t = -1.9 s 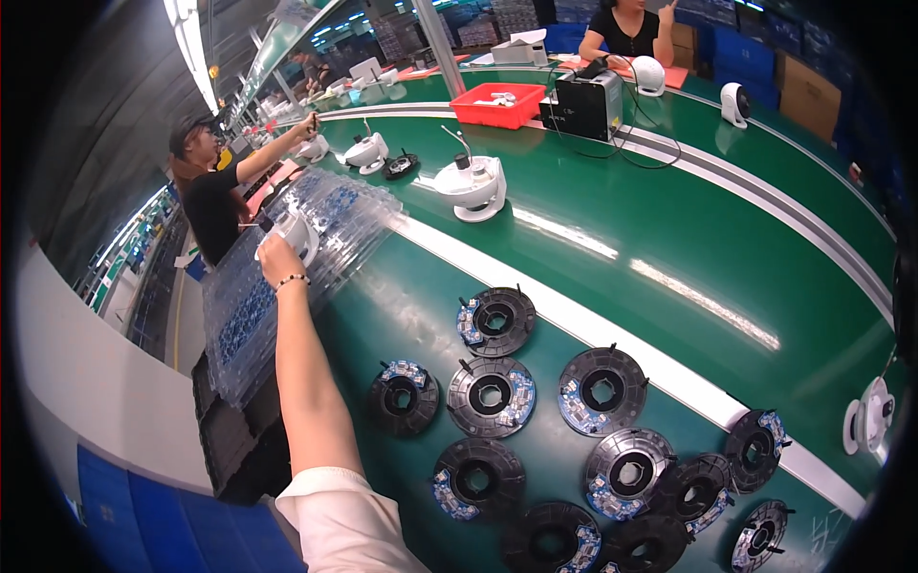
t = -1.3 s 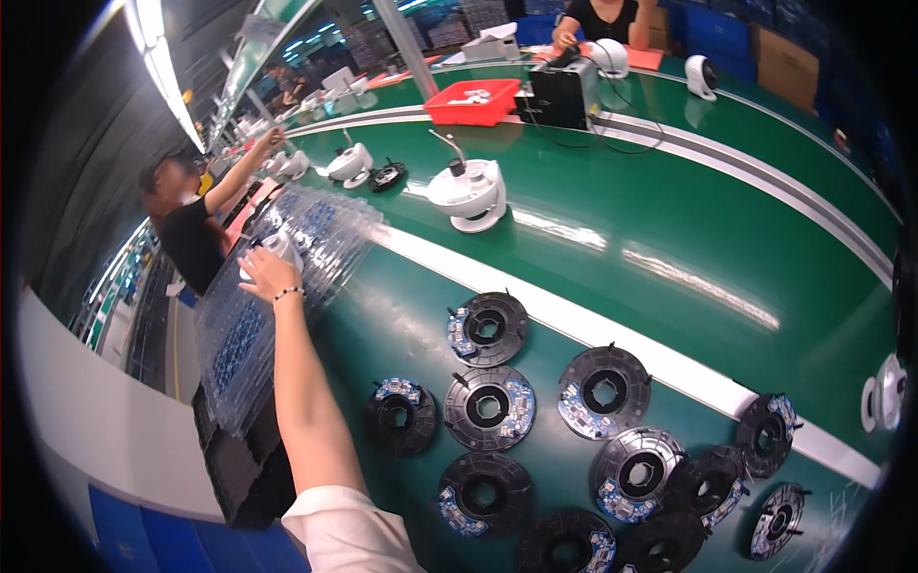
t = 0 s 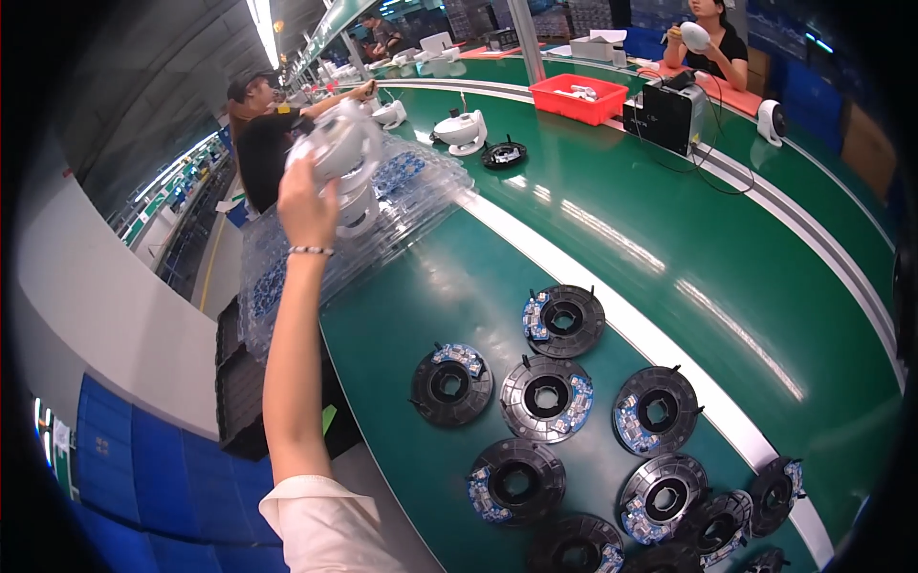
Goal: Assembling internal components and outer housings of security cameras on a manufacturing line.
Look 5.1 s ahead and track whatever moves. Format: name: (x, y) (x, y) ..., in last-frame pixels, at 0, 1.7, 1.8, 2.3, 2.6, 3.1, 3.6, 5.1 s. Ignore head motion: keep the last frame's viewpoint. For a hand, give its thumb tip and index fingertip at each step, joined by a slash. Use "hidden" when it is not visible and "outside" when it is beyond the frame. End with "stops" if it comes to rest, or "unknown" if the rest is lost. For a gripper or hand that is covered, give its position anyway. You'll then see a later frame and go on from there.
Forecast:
white camera housing: (340, 148) (421, 158) hidden hidden hidden hidden hidden hidden
black disc with circuit board: (762, 563) (762, 563) (762, 563) (762, 563) (762, 563) (762, 563) (733, 560) outside
left hand: (335, 178)/(316, 153) outside outside unknown

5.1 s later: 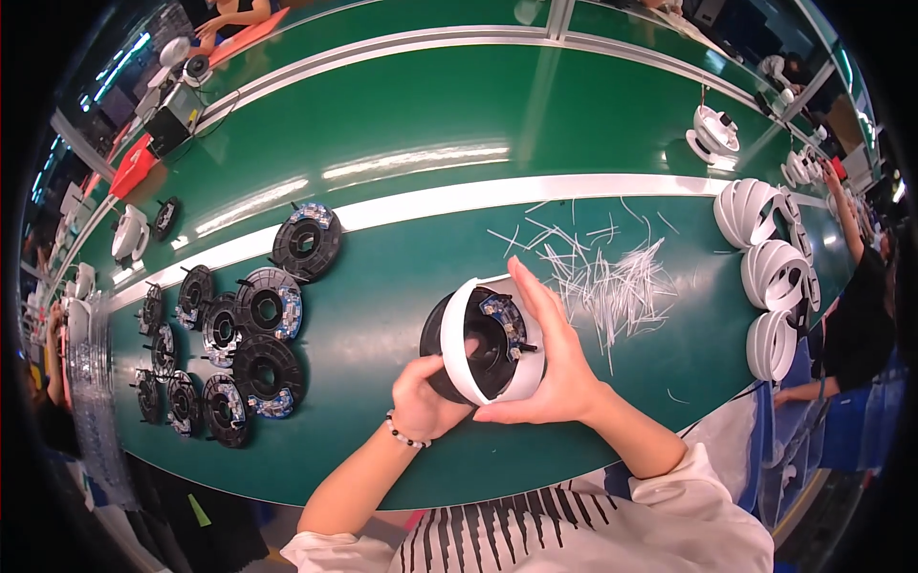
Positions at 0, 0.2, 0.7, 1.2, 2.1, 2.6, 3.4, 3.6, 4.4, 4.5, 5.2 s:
black disc with circuit board: (470, 345) (461, 366) (443, 375) (454, 369) (465, 365) (467, 370) (475, 272) (495, 180) (537, 153) stops
white plastic ring: (492, 341) (475, 361) (471, 357) (483, 362) (464, 368) (466, 371) (478, 272) (494, 180) (539, 153) stops
black disc with circuit board: (306, 241) (306, 241) (306, 241) (306, 241) (306, 241) (306, 241) hidden hidden (311, 242) (311, 241) (426, 224)
white plastic ring: (773, 345) (773, 345) (773, 345) (773, 345) (773, 345) (773, 345) (773, 345) (773, 345) (781, 319) (717, 297) (496, 420)
left hand: (439, 350)/(483, 323) (402, 321)/(472, 313) (379, 316)/(470, 308) (412, 320)/(470, 298) (401, 328)/(473, 316) (417, 338)/(478, 325) (392, 229)/(434, 226) (422, 154)/(448, 157) (304, 251)/(265, 236) (309, 262)/(271, 249) (384, 218)/(383, 208)
right hand: (483, 412)/(523, 266) (468, 436)/(501, 285) (465, 433)/(507, 278) (485, 422)/(510, 287) (462, 437)/(478, 309) (475, 435)/(470, 309) (601, 399)/(642, 340) (753, 333)/(765, 326) (768, 346)/(769, 340) (700, 366)/(704, 362) (496, 470)/(471, 378)

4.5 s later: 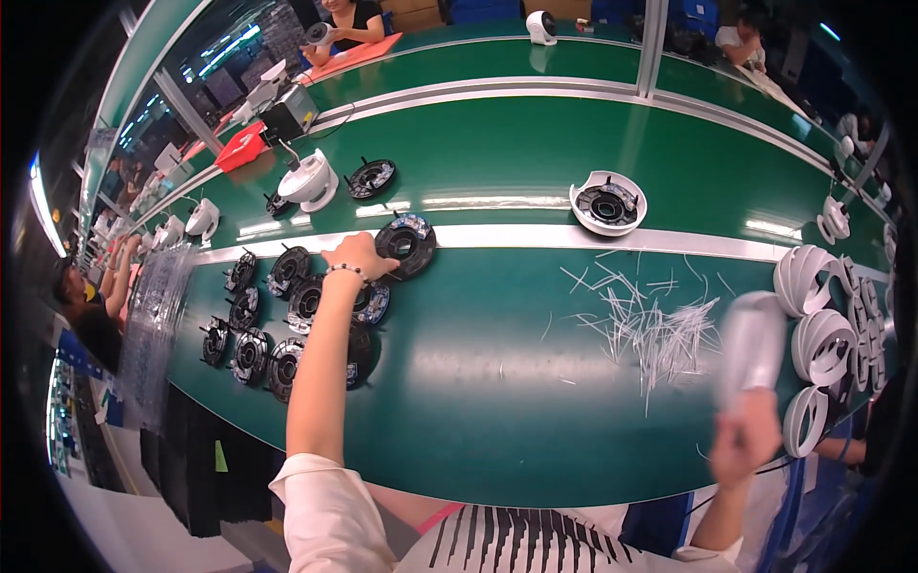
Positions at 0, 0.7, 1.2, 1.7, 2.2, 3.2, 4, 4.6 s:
black disc with circuit board: (404, 246) (500, 243) (577, 310) (577, 326) (570, 339) (656, 189) (671, 171) (671, 171)
white plastic ring: (750, 351) (526, 431) (598, 317) (585, 332) (570, 338) (647, 189) (671, 171) (671, 171)
black disc with circuit board: (370, 178) (370, 178) (370, 178) (370, 178) (370, 178) (370, 178) (515, 169) (519, 231)
white plastic ring: (806, 421) (806, 421) (806, 421) (806, 421) (806, 421) (821, 405) (668, 374) (567, 413)
left hand: (397, 266)/(365, 248) (469, 239)/(470, 231) (526, 292)/(556, 284) (522, 294)/(569, 299) (502, 294)/(571, 311) (539, 159)/(549, 168) (492, 162)/(472, 147) (482, 214)/(489, 199)
right hand: (724, 417)/(729, 414) (515, 481)/(514, 389) (565, 357)/(636, 279) (536, 391)/(620, 293) (535, 405)/(589, 294) (793, 409)/(804, 403) (655, 444)/(656, 432) (545, 470)/(549, 385)

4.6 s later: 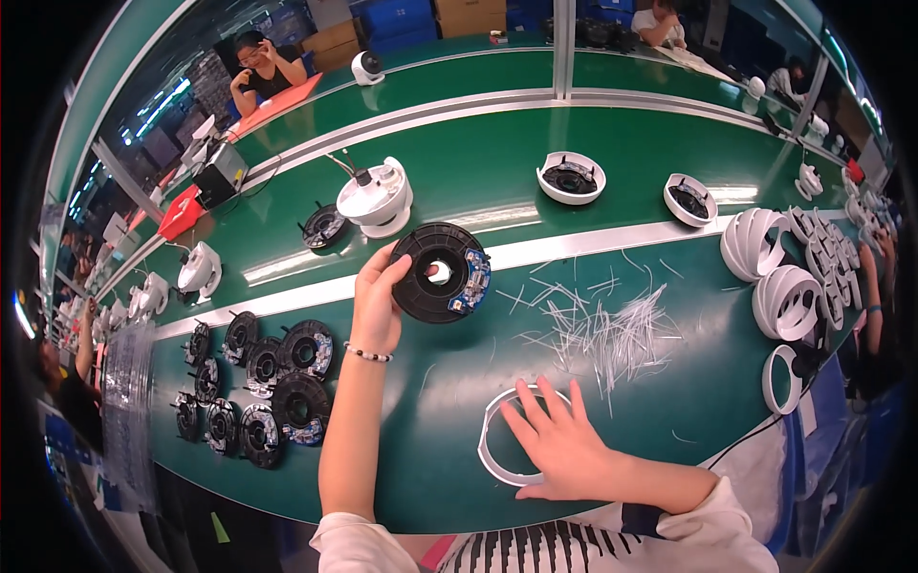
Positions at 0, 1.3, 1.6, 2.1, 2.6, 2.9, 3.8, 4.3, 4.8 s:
black disc with circuit board: (439, 272) (505, 365) (533, 377) (523, 373) (542, 351) (548, 354) (343, 226) (383, 209) (383, 209)
white plastic ring: (528, 434) (495, 358) (507, 398) (501, 391) (549, 347) (554, 351) (345, 225) (383, 209) (383, 209)
black disc with circuit board: (324, 225) (324, 225) (324, 225) (324, 225) (324, 225) (324, 225) (324, 225) (324, 225) (465, 199)
white plastic ring: (782, 380) (782, 380) (782, 380) (782, 380) (782, 380) (782, 380) (782, 374) (780, 375) (806, 377)
left hand: (407, 257)/(412, 239) (467, 327)/(516, 321) (504, 313)/(566, 327) (516, 322)/(554, 309) (471, 310)/(548, 312) (511, 343)/(550, 327) (306, 228)/(316, 230) (456, 195)/(429, 180) (463, 201)/(447, 189)
right hand: (523, 489)/(506, 410) (492, 425)/(547, 309) (526, 427)/(563, 308) (517, 380)/(559, 309) (524, 423)/(586, 302) (522, 418)/(587, 308) (786, 362)/(806, 346) (773, 383)/(779, 376) (804, 387)/(807, 384)

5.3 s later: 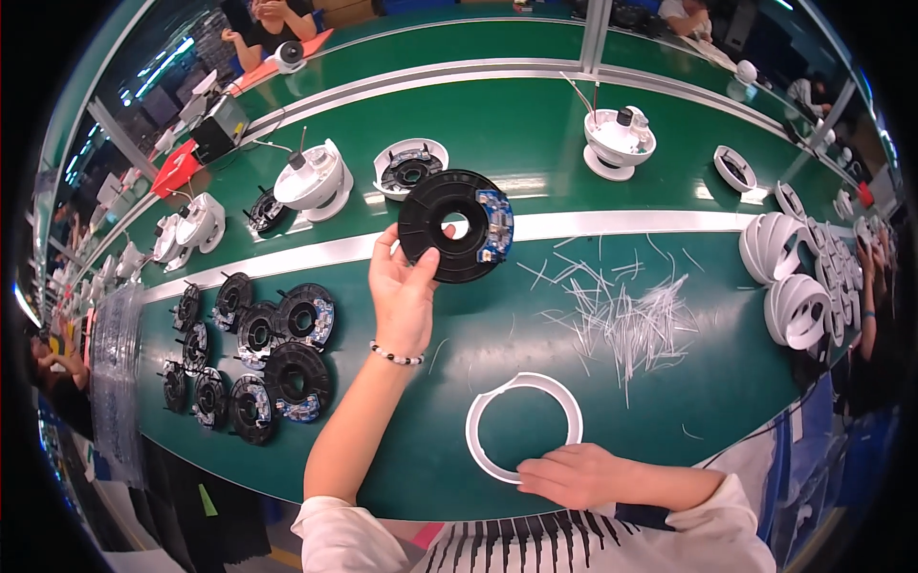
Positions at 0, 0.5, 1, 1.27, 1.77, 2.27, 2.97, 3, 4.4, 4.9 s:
black disc with circuit board: (455, 225) (475, 240) (577, 330) (543, 345) (537, 351) (543, 354) (570, 243) (593, 218) (480, 348) (471, 355)
white plastic ring: (524, 427) (522, 426) (582, 338) (543, 355) (535, 353) (534, 357) (572, 252) (593, 227) (485, 351) (475, 358)
left hand: (435, 250)/(407, 221) (454, 262)/(429, 225) (514, 360)/(554, 312) (483, 301)/(544, 309) (466, 295)/(504, 286) (469, 325)/(525, 309) (450, 290)/(518, 295) (450, 294)/(518, 299) (418, 284)/(504, 286) (432, 301)/(503, 273)
right hand: (533, 485)/(536, 473) (517, 475)/(512, 384) (537, 398)/(616, 285) (523, 421)/(587, 296) (519, 406)/(567, 298) (520, 413)/(553, 308) (599, 309)/(592, 293) (614, 277)/(608, 253) (496, 421)/(507, 281) (477, 432)/(508, 292)

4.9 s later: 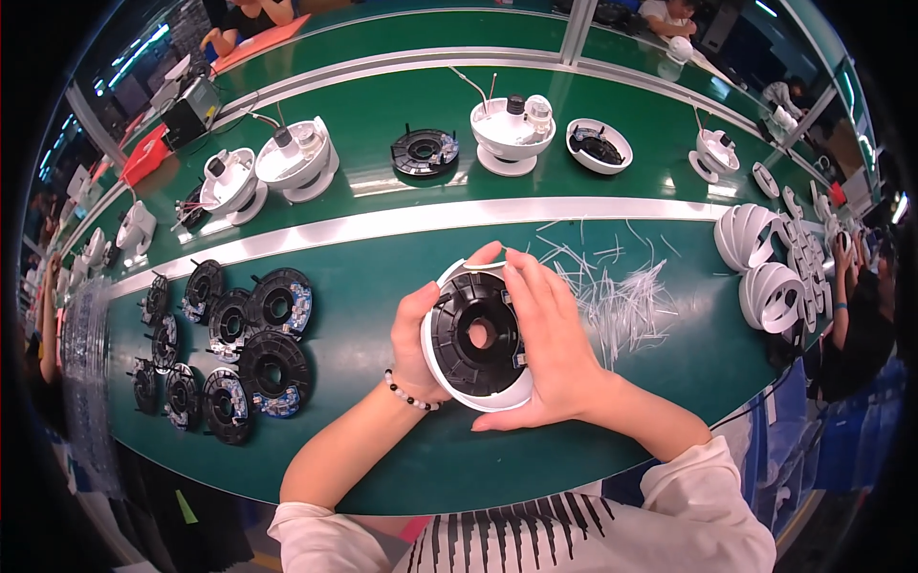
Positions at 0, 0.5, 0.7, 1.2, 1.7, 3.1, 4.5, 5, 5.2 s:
black disc with circuit board: (480, 332) (561, 297) (695, 190) (707, 170) (745, 181) stops
white plastic ring: (480, 337) (566, 296) (695, 192) (707, 170) (745, 181) stops
black disc with circuit board: (425, 152) (425, 152) (425, 152) (425, 152) (445, 157) (416, 299) (505, 362) (475, 375) (478, 383)
white plastic ring: hidden (765, 237) (765, 237) (765, 237) (767, 241) (478, 433) (486, 399) (478, 383) (486, 391)
left hand: (431, 277)/(500, 251) (441, 269)/(493, 258) (450, 279)/(482, 270) (440, 151)/(432, 135) (446, 146)/(438, 131) (362, 314)/(358, 287) (454, 317)/(505, 328) (419, 324)/(481, 321) (429, 335)/(490, 332)
right hand: (477, 417)/(512, 268) (550, 348)/(540, 327) (663, 229)/(662, 201) (689, 182)/(694, 163) (756, 226)/(766, 244) (500, 491)/(479, 397) (513, 446)/(487, 314) (493, 449)/(462, 327) (504, 454)/(473, 327)

